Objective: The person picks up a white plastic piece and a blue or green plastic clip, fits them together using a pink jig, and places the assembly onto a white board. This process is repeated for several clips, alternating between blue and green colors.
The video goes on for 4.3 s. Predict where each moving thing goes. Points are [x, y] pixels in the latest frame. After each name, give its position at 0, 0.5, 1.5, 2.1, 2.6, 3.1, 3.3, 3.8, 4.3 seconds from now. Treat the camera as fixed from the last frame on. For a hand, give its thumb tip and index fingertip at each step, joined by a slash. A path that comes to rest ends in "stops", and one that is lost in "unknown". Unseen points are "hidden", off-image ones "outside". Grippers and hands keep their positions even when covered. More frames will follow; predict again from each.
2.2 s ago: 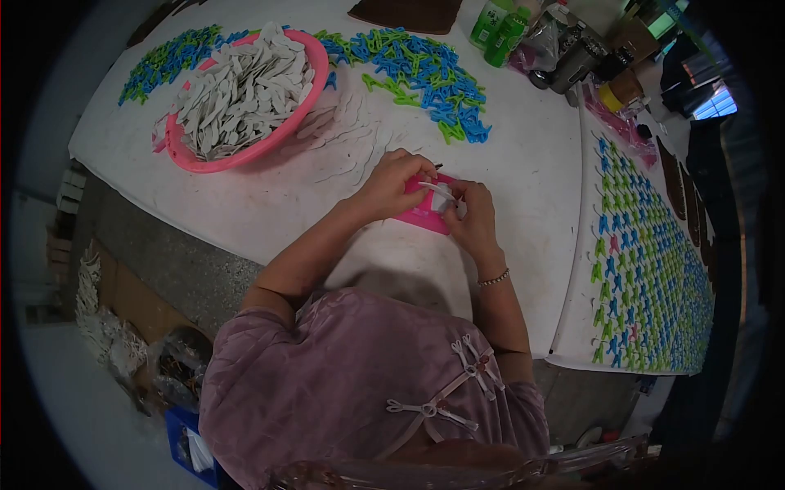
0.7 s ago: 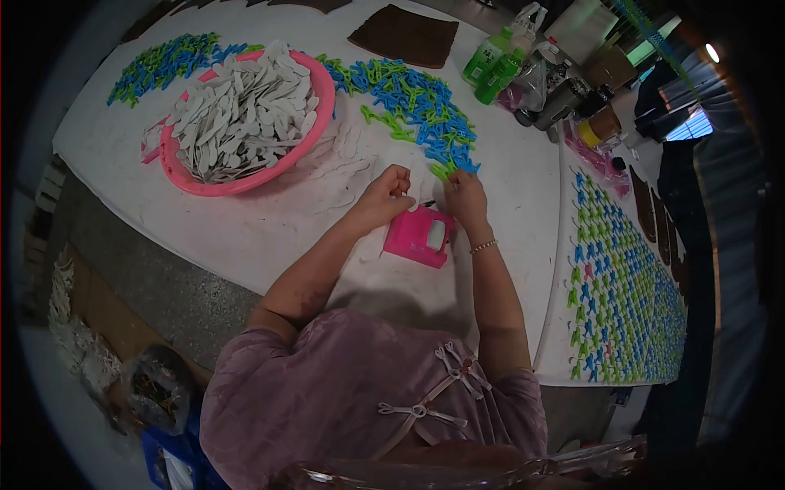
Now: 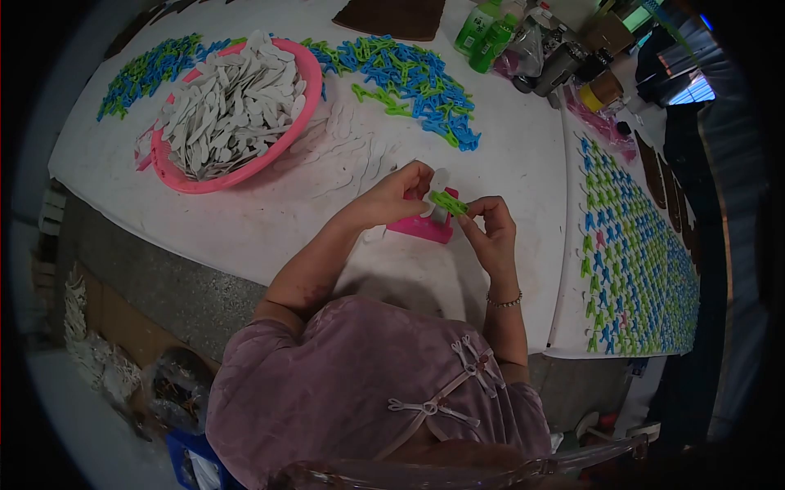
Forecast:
green plastic clip: [448, 203] [492, 212] [587, 295] stops
flat white piece: [437, 191] [481, 203] [573, 293] stops
left hand: [427, 208]/[437, 180] [431, 204]/[438, 174] [458, 422]/[427, 441] [577, 379]/[619, 301] outside [476, 459]/[557, 432] [384, 486]/outside [358, 299]/[391, 275] [319, 194]/[308, 188]
right hand: [459, 219]/[471, 210] [501, 227]/[499, 227] [588, 300]/[581, 299] [590, 301]/[582, 308] [595, 304]/[583, 314] [594, 302]/[583, 312] [594, 302]/[583, 311] [591, 301]/[580, 310] [527, 240]/[528, 248]

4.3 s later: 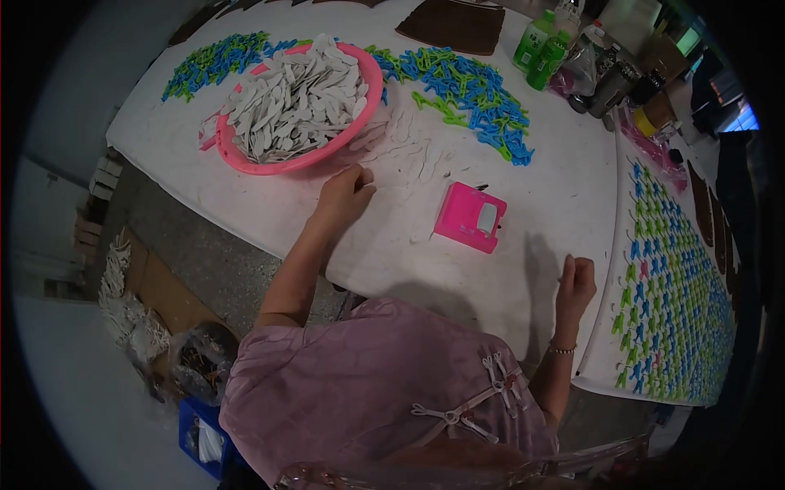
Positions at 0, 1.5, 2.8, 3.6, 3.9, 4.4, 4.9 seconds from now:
blue plastic clip: [521, 157] [521, 157] [521, 157] [521, 157] [521, 157] [525, 157] [501, 217]
flat white piece: [369, 179] [488, 215] [487, 208] [516, 215] [488, 188] [463, 180] [485, 201]
left hand: [372, 190]/[363, 183] [473, 212]/[473, 206] [475, 208]/[480, 192] [501, 222]/[507, 209] [477, 199]/[477, 181] [460, 188]/[459, 169] [473, 219]/[482, 192]
right hand: [569, 258]/[569, 267] [507, 229]/[507, 220] [497, 220]/[501, 205] [526, 223]/[528, 203] [526, 179]/[526, 180] [527, 163]/[529, 170] [509, 235]/[523, 229]

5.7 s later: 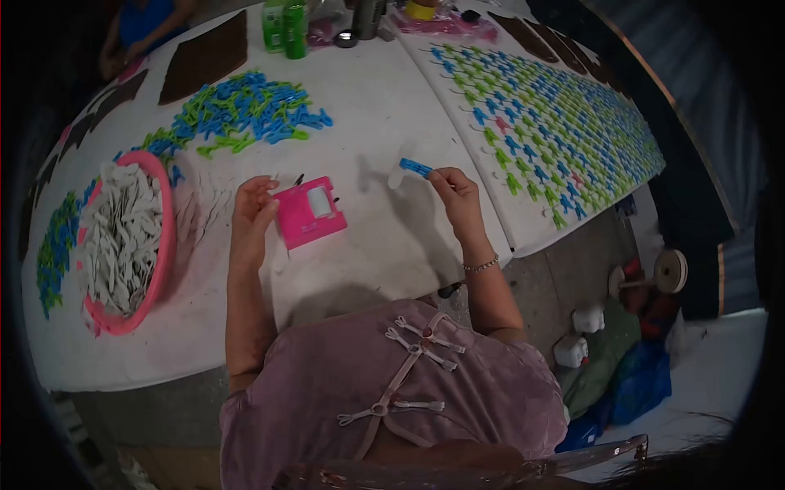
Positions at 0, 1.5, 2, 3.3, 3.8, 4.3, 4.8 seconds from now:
blue plastic clip: [416, 168] [542, 215] stops
flat white piece: [396, 175] [529, 213] stops
flat white piece: hidden hidden [250, 192] [248, 219] [262, 198] [304, 197] [300, 200]
left hand: [278, 203]/[270, 178] [245, 192]/[243, 181] [233, 197]/[232, 186] [237, 239]/[230, 236] [230, 206]/[228, 198] [284, 196]/[283, 191] [284, 207]/[279, 203]
right hand: [432, 177]/[430, 179] [558, 225]/[561, 225] [555, 224]/[558, 224] [380, 223]/[378, 215] [344, 191]/[340, 185] [323, 196]/[318, 190] [322, 198]/[316, 191]

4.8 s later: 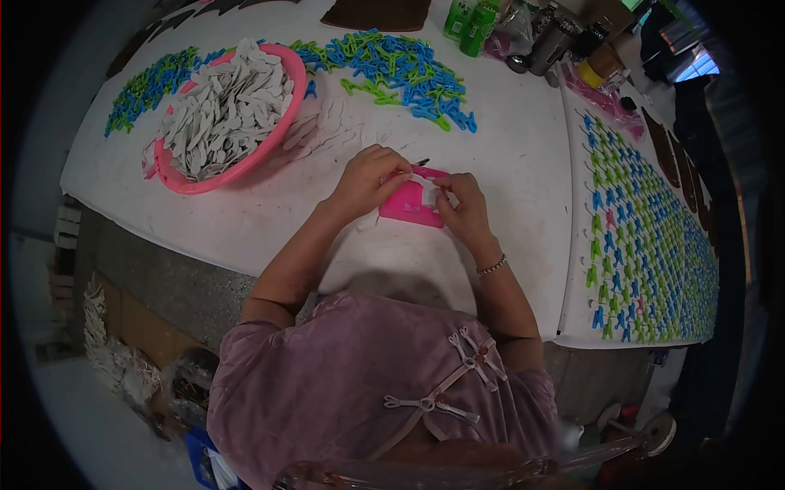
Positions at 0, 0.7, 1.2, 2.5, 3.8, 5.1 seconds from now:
blue plastic clip: [466, 122] [466, 122] [466, 122] [466, 122] [464, 172] [585, 301]
flat white piece: [422, 181] [448, 187] [448, 175] [450, 191] [429, 161] [574, 296]
left hand: [406, 178]/[404, 173] [425, 191]/[422, 185] [434, 191]/[430, 183] [433, 195]/[439, 182] [421, 178]/[425, 158] [413, 157]/[419, 142]
right hand: [440, 191]/[439, 183] [463, 194]/[463, 180] [444, 194]/[446, 168] [472, 196]/[470, 175] [476, 187]/[486, 182] [588, 311]/[579, 311]

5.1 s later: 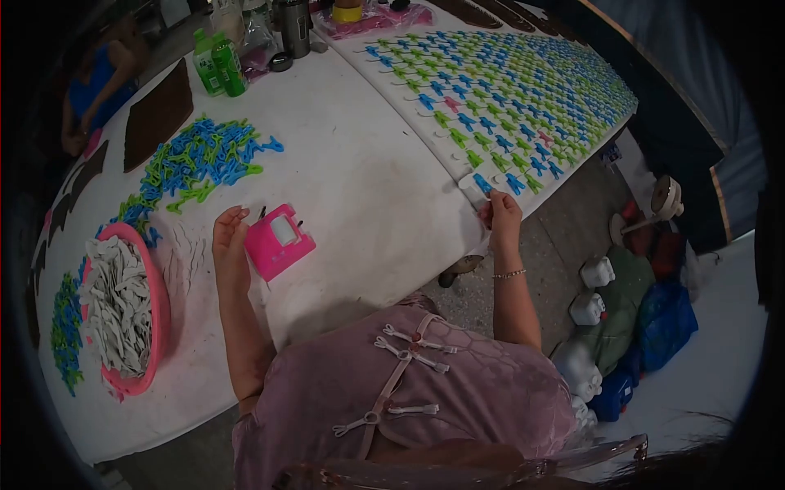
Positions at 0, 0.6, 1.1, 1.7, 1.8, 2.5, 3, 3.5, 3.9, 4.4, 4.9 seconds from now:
flat white piece: hidden hidden hidden [204, 239] [198, 244] [238, 228] [259, 223] [263, 231] [277, 227] [283, 207] [266, 225]
left hand: [241, 223]/[237, 207] [235, 224]/[233, 210] [229, 266]/[218, 249] [221, 253]/[212, 241] [218, 254]/[205, 243] [224, 243]/[224, 237] [241, 230]/[239, 226] [246, 244]/[242, 240] [261, 242]/[258, 239] [279, 231]/[276, 227] [261, 237]/[247, 222]
right hand: [493, 190]/[485, 197] [502, 184]/[496, 191] [389, 213]/[399, 215] [350, 231]/[358, 230] [351, 230]/[359, 231] [283, 216]/[277, 210] [282, 222]/[274, 219] [284, 226]/[278, 222] [298, 219]/[290, 216] [288, 213]/[274, 193] [281, 229]/[268, 212]

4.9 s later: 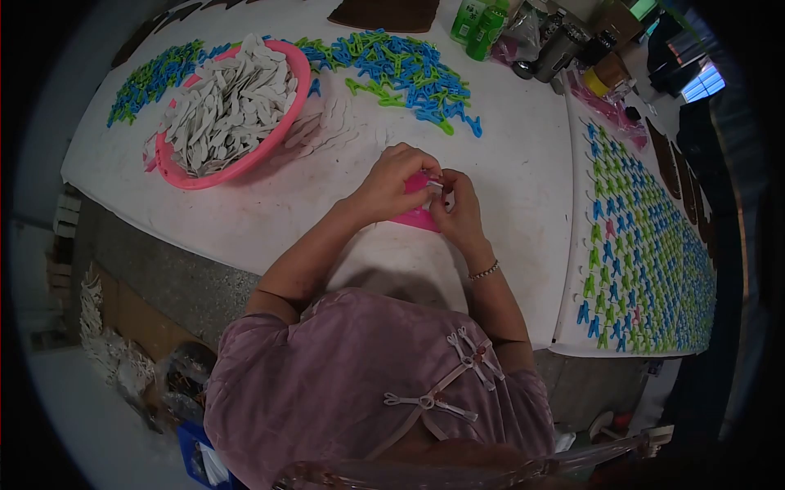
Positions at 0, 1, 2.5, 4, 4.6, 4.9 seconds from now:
blue plastic clip: [473, 125] [473, 125] [462, 203] [578, 343] stops
flat white piece: [435, 184] [455, 193] [433, 184] [570, 335] [566, 335] [564, 342]
left hand: [430, 191]/[433, 170] [438, 197]/[441, 184] [422, 203]/[427, 177] [391, 145]/[392, 136] [375, 143]/[373, 133] [388, 159]/[381, 139]
right hand: [437, 196]/[441, 174] [475, 199]/[476, 176] [473, 218]/[478, 198] [581, 353]/[573, 351] [579, 323]/[567, 331] [479, 264]/[480, 276]

